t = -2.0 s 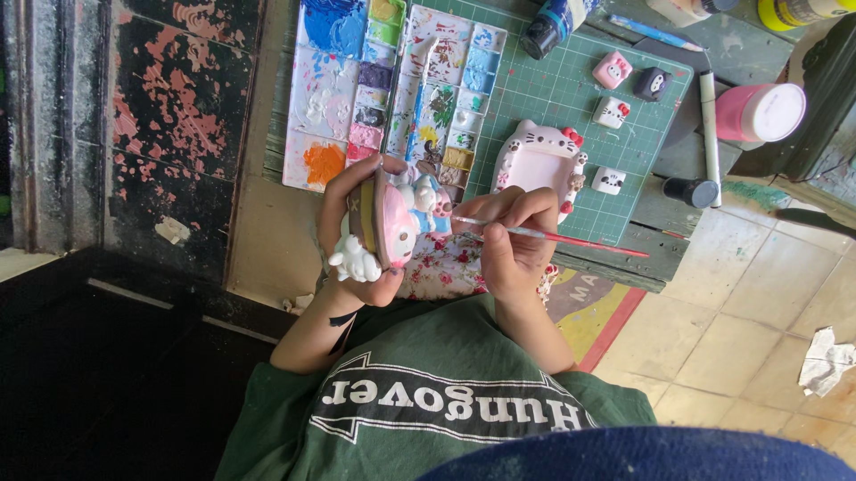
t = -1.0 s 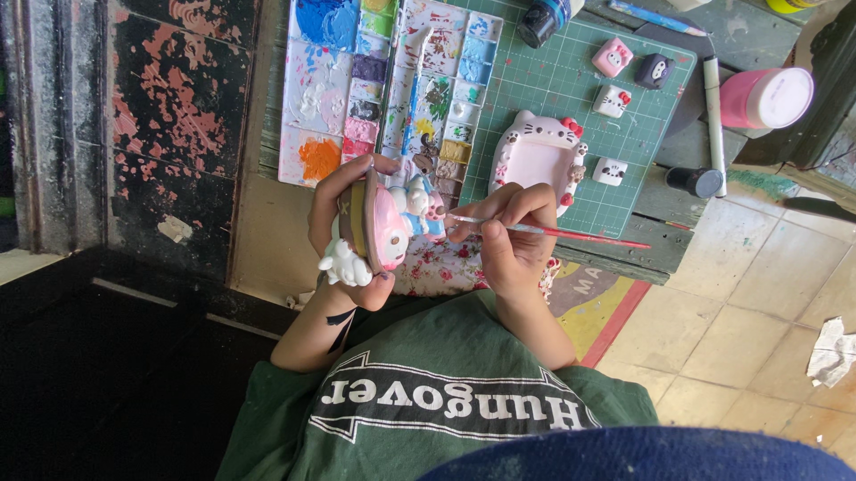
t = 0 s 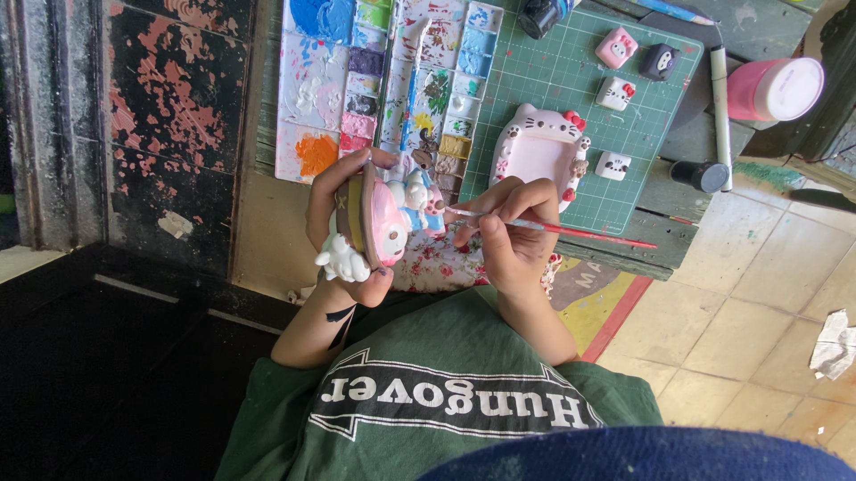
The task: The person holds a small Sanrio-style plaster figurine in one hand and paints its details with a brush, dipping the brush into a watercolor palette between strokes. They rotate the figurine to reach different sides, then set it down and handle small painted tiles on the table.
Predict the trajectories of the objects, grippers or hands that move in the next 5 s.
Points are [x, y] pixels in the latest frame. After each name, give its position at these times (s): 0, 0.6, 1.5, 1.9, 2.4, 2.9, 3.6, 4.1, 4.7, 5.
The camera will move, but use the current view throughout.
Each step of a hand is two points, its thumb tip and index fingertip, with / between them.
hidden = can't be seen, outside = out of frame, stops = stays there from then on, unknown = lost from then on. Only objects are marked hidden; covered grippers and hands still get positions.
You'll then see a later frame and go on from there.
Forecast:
pink and blue plaster figurine: [383, 220] [385, 227] [412, 232] [423, 231] [421, 227] [421, 229] [426, 246] [430, 247] [435, 238] [433, 237]
red-handled paintbrush: [552, 228] [550, 268] [546, 253] [544, 266] [539, 263] [537, 269] [545, 287] [551, 286] [554, 274] [551, 276]
left hand: [390, 263]/[358, 153] [394, 268]/[362, 160] [443, 274]/[367, 182] [457, 266]/[378, 191] [454, 259]/[377, 189] [455, 261]/[377, 191] [461, 280]/[380, 206] [465, 280]/[386, 209] [467, 270]/[392, 199] [466, 269]/[389, 199]
right hand: [486, 215]/[509, 210] [469, 243]/[499, 241] [502, 235]/[523, 227] [490, 228]/[513, 227] [486, 221]/[509, 221] [482, 223]/[503, 225] [484, 239]/[510, 242] [495, 239]/[518, 242] [501, 227]/[521, 230] [490, 228]/[513, 233]

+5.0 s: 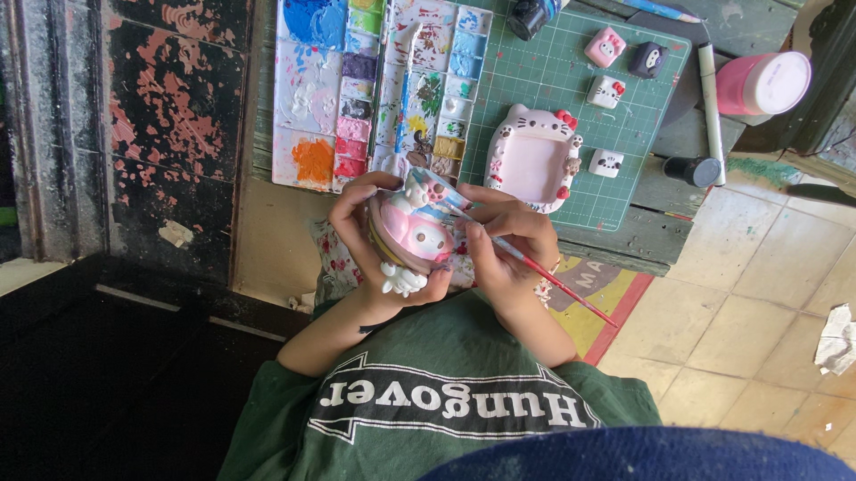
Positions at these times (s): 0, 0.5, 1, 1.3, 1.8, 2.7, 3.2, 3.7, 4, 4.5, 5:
pink and blue plaster figurine: [412, 228] [420, 225] [330, 204] [282, 274] [268, 312] [245, 148] [297, 15] [323, 26] [313, 99] [146, 93] [130, 203]
red-handled paintbrush: [536, 267] [549, 246] [586, 272] [545, 324] [538, 359] [589, 278] [629, 236] [672, 139] [707, 95] hidden outside
left hand: [448, 262]/[366, 190] [452, 258]/[374, 184] [336, 242]/[315, 147] [288, 296]/[281, 222] [293, 325]/[250, 265] [286, 161]/[249, 97] [298, 20]/outside [335, 45]/outside [309, 104]/[267, 40] [137, 117]/[97, 46] [120, 222]/[88, 172]
right hand: [473, 219]/[496, 223] [505, 202]/[522, 208] [546, 220]/[560, 226] [491, 282]/[507, 287] [479, 322]/[494, 321] [550, 240]/[556, 240] [620, 210]/[618, 206] [671, 135]/[669, 138] [693, 61]/[692, 65] unknown

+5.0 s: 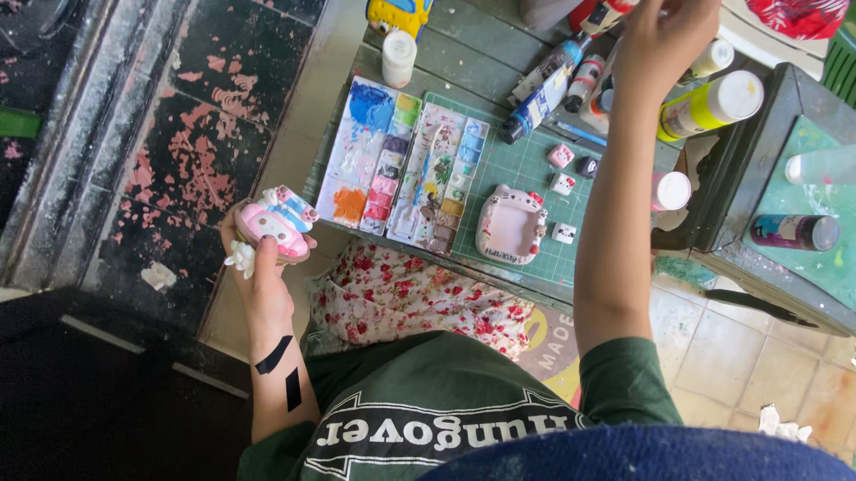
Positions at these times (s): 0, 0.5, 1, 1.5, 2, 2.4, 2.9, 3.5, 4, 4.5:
pink and blue plaster figurine: [274, 228] [272, 245] [298, 233] [309, 226] [310, 225] [309, 225] [312, 228] [314, 227] [351, 230] [422, 262]
red-handled paintbrush: [512, 73] [425, 191] [435, 180] [438, 190] [435, 203] [446, 182] [444, 184] [368, 188] [513, 227] [540, 297]
left hand: [272, 239]/[249, 205] [269, 257]/[247, 221] [295, 242]/[277, 207] [309, 237]/[290, 200] [308, 235]/[290, 199] [308, 237]/[289, 199] [309, 239]/[290, 200] [312, 239]/[289, 202] [346, 244]/[336, 200] [430, 284]/[404, 225]
right hand: outside [421, 189]/[426, 185] [417, 178]/[428, 184] [425, 188]/[435, 191] [427, 202]/[432, 200] [438, 178]/[442, 184] [434, 179]/[440, 184] [371, 186]/[384, 183] [536, 217]/[525, 220] [533, 291]/[533, 284]

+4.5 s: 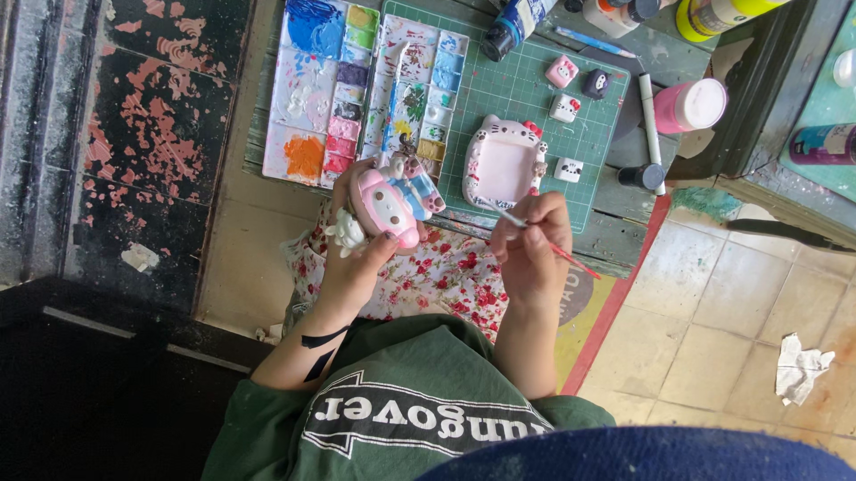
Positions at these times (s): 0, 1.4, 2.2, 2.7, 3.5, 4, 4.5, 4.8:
pink and blue plaster figurine: [387, 208] [404, 235] [404, 238] [407, 237] stops
red-handled paintbrush: [543, 240] [525, 277] [524, 276] [522, 276] [519, 278] [510, 273] [525, 275] [523, 277]
left hand: [396, 235]/[361, 163] [414, 272]/[408, 234] [412, 276]/[399, 231] [413, 264]/[386, 204] [427, 273]/[390, 211] [423, 275]/[403, 224] [428, 276]/[393, 209] [415, 277]/[410, 238]
right hand: [533, 233]/[535, 225] [485, 253]/[501, 253] stops

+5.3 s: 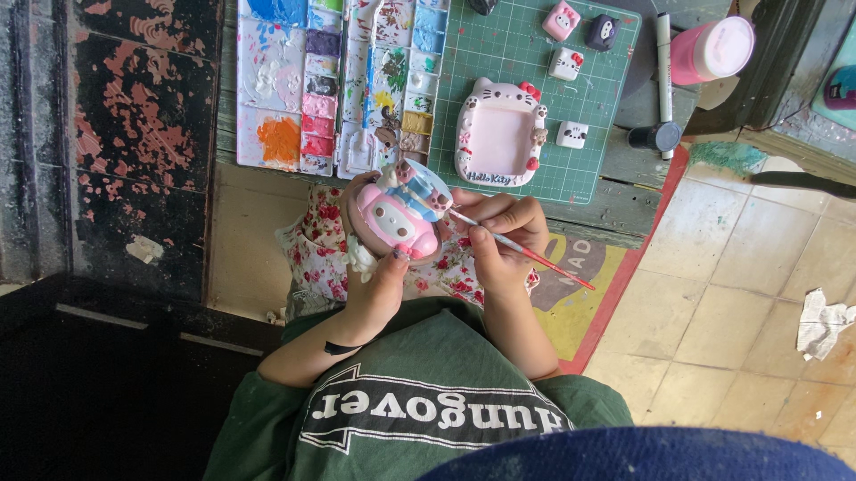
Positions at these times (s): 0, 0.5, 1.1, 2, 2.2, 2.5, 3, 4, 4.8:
pink and blue plaster figurine: [397, 215] [394, 212] [387, 209] [397, 231] stops
red-handled paintbrush: [520, 250] [533, 243] [545, 237] [544, 263] [544, 264] [546, 260] [549, 258] [544, 281] [549, 277]
left hand: [402, 251]/[385, 197] [411, 251]/[359, 168] [410, 257]/[344, 163] [441, 282]/[343, 194] [441, 282]/[345, 195] unknown
right hand: [477, 225]/[495, 223] [493, 222]/[509, 218] [489, 218]/[500, 217] [484, 230]/[499, 234] [482, 230]/[497, 232] [483, 226]/[497, 231] [487, 222]/[502, 226] [472, 235]/[489, 240] [483, 228]/[498, 235]

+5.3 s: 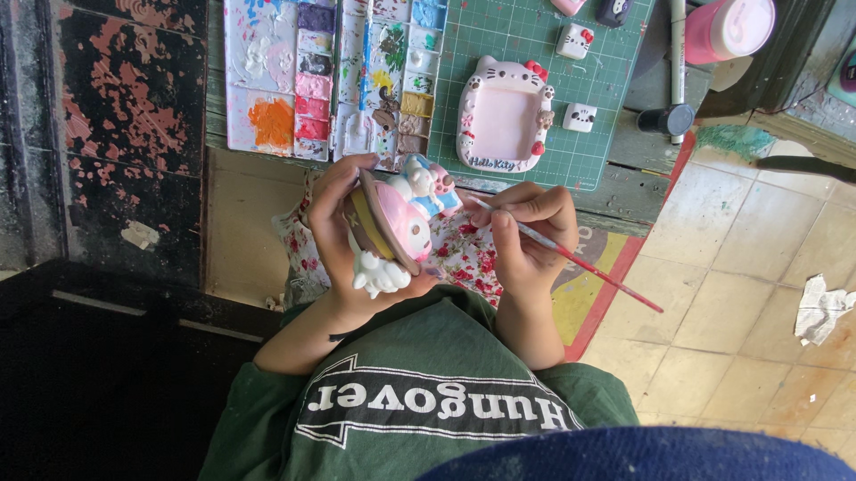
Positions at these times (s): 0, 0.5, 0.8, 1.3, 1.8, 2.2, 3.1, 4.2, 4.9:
pink and blue plaster figurine: [400, 220] [395, 214] [395, 215] [394, 217] [395, 216] [397, 217] [419, 210] [446, 223] [439, 234]
red-handled paintbrush: [566, 254] [563, 244] [563, 244] [563, 242] [563, 239] [567, 236] [547, 256] [577, 262] [582, 287]
left hand: [436, 277]/[344, 175] [420, 275]/[348, 168] [420, 276]/[350, 168] [422, 275]/[351, 166] [424, 273]/[350, 167] [425, 275]/[352, 168] [406, 263]/[360, 183] [459, 284]/[429, 174] [456, 291]/[437, 177]
right hand: [498, 210]/[515, 214] [495, 219]/[511, 219] [492, 221]/[510, 220] [495, 221]/[512, 219] [494, 216]/[509, 216] [506, 213]/[519, 210] [500, 219]/[518, 217] [528, 222]/[544, 221] [502, 248]/[533, 244]

